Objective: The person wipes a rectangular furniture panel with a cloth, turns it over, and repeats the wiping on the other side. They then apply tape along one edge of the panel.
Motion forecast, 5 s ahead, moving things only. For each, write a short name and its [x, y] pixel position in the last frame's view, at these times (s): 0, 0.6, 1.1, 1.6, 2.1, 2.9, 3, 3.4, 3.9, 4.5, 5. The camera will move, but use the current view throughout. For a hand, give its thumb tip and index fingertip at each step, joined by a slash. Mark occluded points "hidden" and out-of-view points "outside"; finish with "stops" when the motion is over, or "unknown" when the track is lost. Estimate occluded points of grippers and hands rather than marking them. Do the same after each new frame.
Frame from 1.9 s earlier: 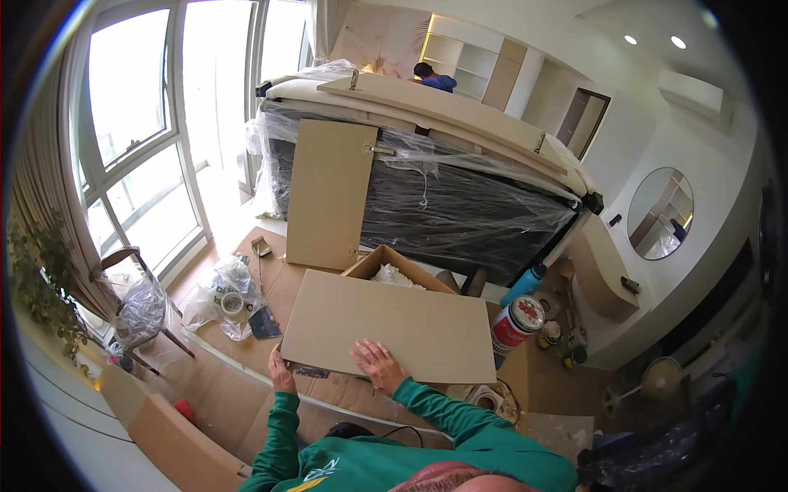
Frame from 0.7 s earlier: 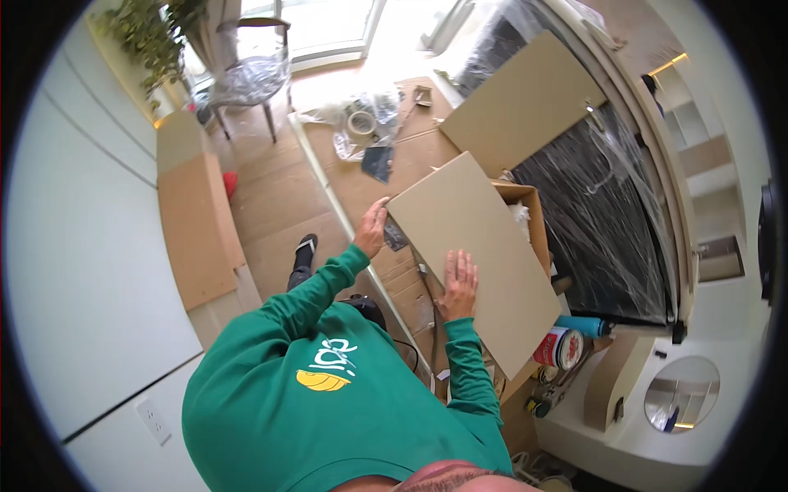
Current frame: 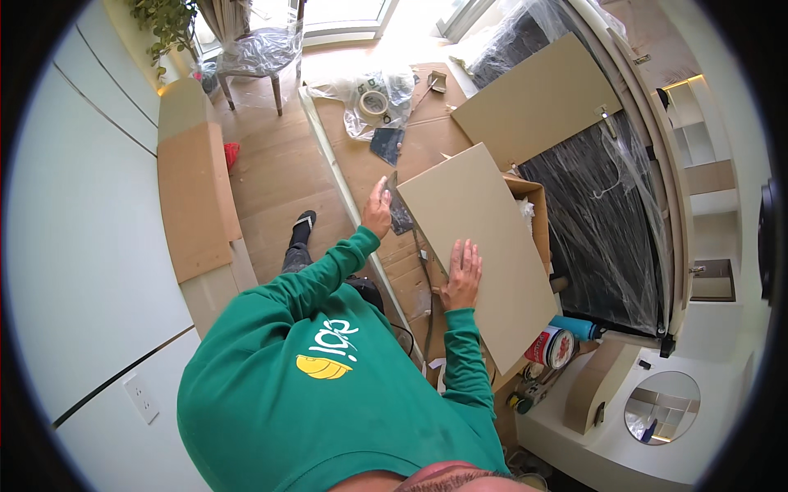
beige rectangular furniture panel: [480, 250] [480, 248] [478, 249] [477, 239] [484, 244] [476, 265] [479, 265] [484, 260] [484, 257] [492, 209] [487, 226]
small grey sanding cloth: [392, 183] [399, 213] [387, 204] [348, 182] [458, 154] [471, 166] [477, 174] [471, 165] [477, 168] [456, 181] [469, 162]
left hand: [389, 193]/[389, 181] [397, 224]/[393, 200] [396, 211]/[385, 196] [348, 189]/[348, 179] [449, 150]/[459, 149] [463, 159]/[480, 163] [463, 160]/[478, 166] [466, 156]/[472, 157] [478, 157]/[479, 160] [450, 163]/[446, 171] [443, 195]/[443, 188]
right hand: [450, 276]/[459, 240] [451, 271]/[458, 237] [454, 275]/[458, 241] [449, 275]/[453, 242] [450, 293]/[470, 259] [445, 307]/[469, 268] [446, 306]/[469, 266] [452, 306]/[471, 266] [452, 301]/[472, 265] [481, 199]/[489, 199] [465, 173]/[470, 154]

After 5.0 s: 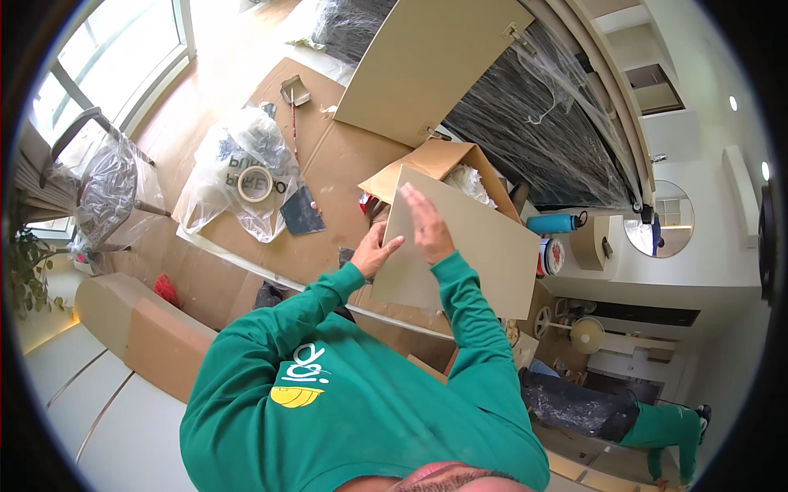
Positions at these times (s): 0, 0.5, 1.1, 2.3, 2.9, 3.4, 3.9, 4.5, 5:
small grey sanding cloth: [405, 192] [401, 170] [401, 169] [405, 206] [467, 202] [430, 334] [424, 297] stops
left hand: [399, 239]/[391, 223] [402, 242]/[396, 229] [404, 242]/[396, 229] [403, 244]/[397, 229] [390, 186]/[384, 199] [357, 255]/[347, 262] [344, 311]/[338, 314] [363, 256]/[352, 234] [357, 327]/[369, 317]
right hand: [413, 216]/[406, 191] [410, 198]/[395, 167] [410, 199]/[396, 170] [416, 207]/[386, 186] [472, 234]/[473, 203] [434, 340]/[443, 333] [486, 317]/[492, 316] [491, 342]/[493, 335] [498, 347]/[495, 338]

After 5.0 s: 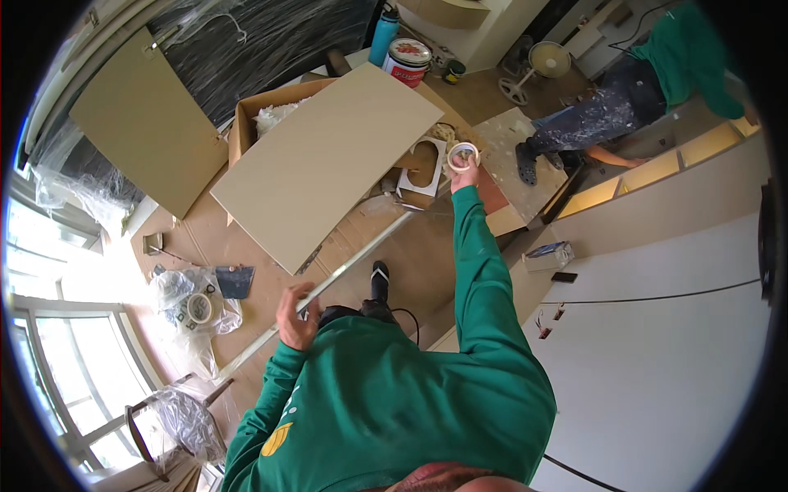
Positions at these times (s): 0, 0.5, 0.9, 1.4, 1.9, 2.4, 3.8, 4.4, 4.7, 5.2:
roll of masking tape: [463, 156] [449, 166] [456, 158] [496, 157] [428, 183] [357, 241] [433, 316] [435, 295] [422, 293] [392, 280]
white plastic plate with round cutout: [422, 166] [418, 162] [412, 156] [422, 150] stops
left hand: [316, 299]/[310, 284] [431, 197]/[427, 162] [421, 173]/[415, 152] [435, 165]/[427, 145] [418, 181]/[416, 166] [328, 241]/[325, 241] [407, 343]/[422, 337] [334, 281]/[329, 237] [259, 195]/[250, 163] [335, 332]/[347, 300]
right hand: [473, 155]/[463, 152] [458, 166]/[450, 165] [464, 160]/[455, 161] [497, 156]/[485, 151] [442, 182]/[435, 193] [392, 230]/[358, 240] [454, 285]/[433, 305] [464, 284]/[456, 290] [452, 286]/[439, 290] [423, 271]/[407, 276]

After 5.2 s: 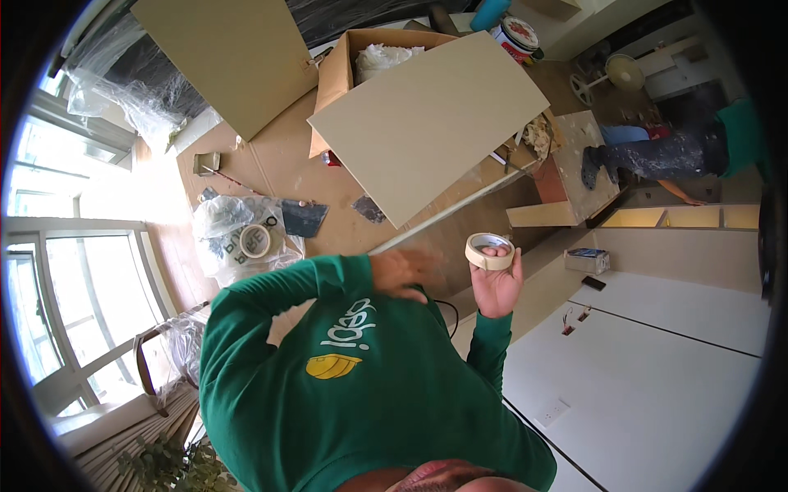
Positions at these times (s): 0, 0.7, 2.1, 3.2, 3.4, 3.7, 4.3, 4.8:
roll of masking tape: [490, 251] [485, 246] [439, 252] [437, 270] stops
left hand: [422, 291]/[441, 261] [450, 260]/[476, 253] [293, 93]/[290, 98] [310, 107]/[308, 107] stops
right hand: [520, 249]/[511, 251] [515, 235]/[485, 225] [437, 250]/[436, 225] [436, 270]/[433, 251] stops

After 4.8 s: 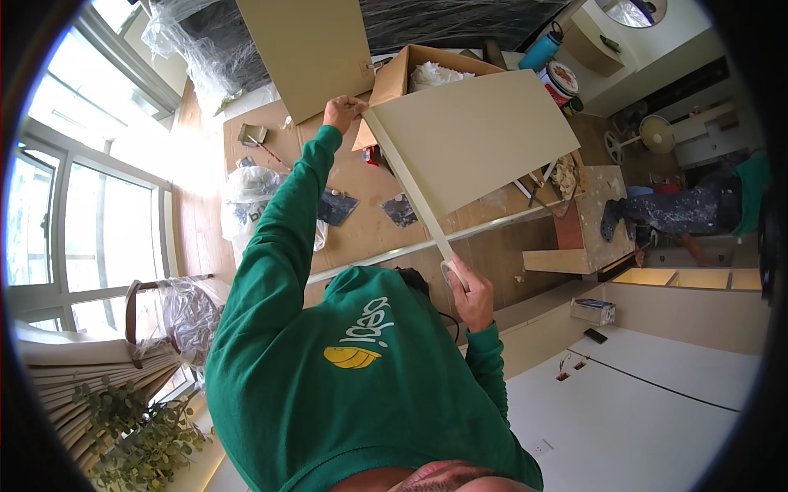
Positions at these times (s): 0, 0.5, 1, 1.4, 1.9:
left hand: [366, 104]/[364, 105] [365, 105]/[364, 107] [357, 105]/[341, 104] [370, 167]/[375, 167] [381, 171]/[392, 173]

